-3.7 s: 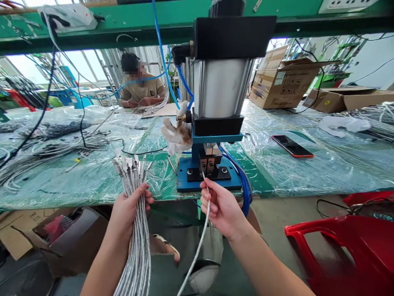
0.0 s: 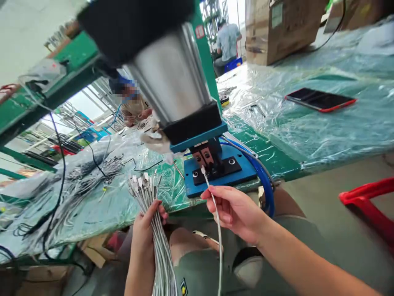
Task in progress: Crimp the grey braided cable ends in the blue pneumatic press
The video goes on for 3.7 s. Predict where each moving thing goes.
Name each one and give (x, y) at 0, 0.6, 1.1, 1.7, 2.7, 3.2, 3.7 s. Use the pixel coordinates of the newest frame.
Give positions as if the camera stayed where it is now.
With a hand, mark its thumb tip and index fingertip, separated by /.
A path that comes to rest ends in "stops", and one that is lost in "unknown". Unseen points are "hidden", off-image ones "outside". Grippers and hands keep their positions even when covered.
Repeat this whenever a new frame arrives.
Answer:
grey braided cable: (219, 229) (226, 233) (222, 221) (218, 223) stops
right hand: (209, 186)/(204, 198) (209, 198)/(217, 215) (207, 189)/(215, 204) (206, 180)/(212, 193) stops

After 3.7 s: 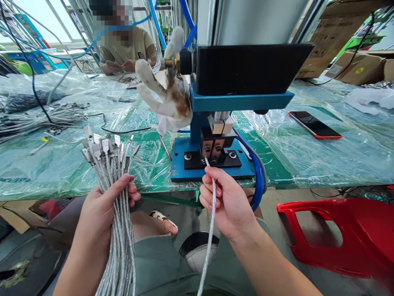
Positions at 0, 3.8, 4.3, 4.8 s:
bundle of grey braided cables: (121, 207) hidden hidden (115, 197)
grey braided cable: (212, 222) (223, 181) (217, 184) (214, 210)
right hand: (207, 167)/(211, 184) (221, 171)/(222, 186) (216, 171)/(214, 186) (210, 211)/(217, 228)

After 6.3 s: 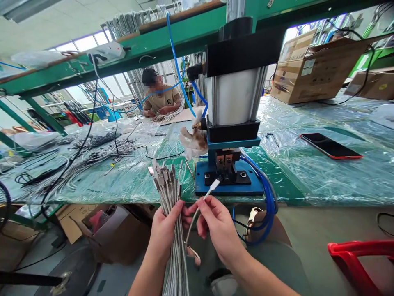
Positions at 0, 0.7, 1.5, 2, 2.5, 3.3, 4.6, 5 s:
bundle of grey braided cables: (175, 226) (164, 212) stops
grey braided cable: (195, 218) (235, 232) (218, 223) (217, 223) (218, 223) (217, 223) (217, 221) (229, 232)
left hand: (183, 202)/(185, 206) (171, 180)/(171, 183) (173, 172)/(172, 175) stops
right hand: (197, 200)/(194, 211) (230, 199)/(226, 219) (225, 184)/(220, 195) (224, 186)/(220, 196) (225, 185)/(221, 195) (224, 185)/(220, 193) (224, 185)/(213, 186) (227, 208)/(223, 222)

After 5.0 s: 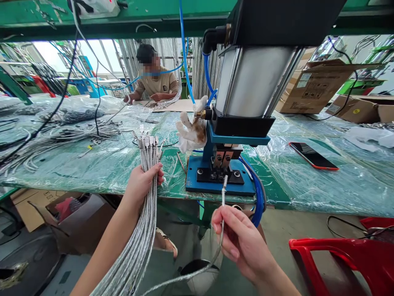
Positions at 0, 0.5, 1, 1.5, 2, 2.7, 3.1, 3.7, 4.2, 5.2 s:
grey braided cable: (222, 234) (246, 238) (277, 242) (222, 230) (225, 230) (219, 230) (220, 229) stops

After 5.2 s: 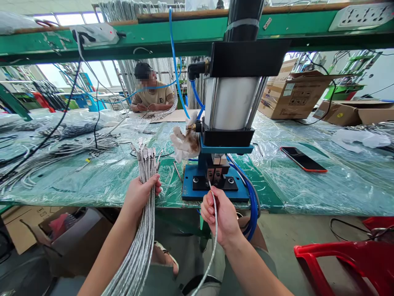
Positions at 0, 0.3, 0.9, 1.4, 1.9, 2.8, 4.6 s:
grey braided cable: hidden hidden hidden hidden (157, 231) (335, 238) (239, 271)
right hand: (212, 186)/(212, 204) (212, 186)/(212, 204) (212, 209)/(213, 235) (177, 234)/(176, 243) (150, 216)/(156, 213) (282, 229)/(262, 211) (241, 266)/outside

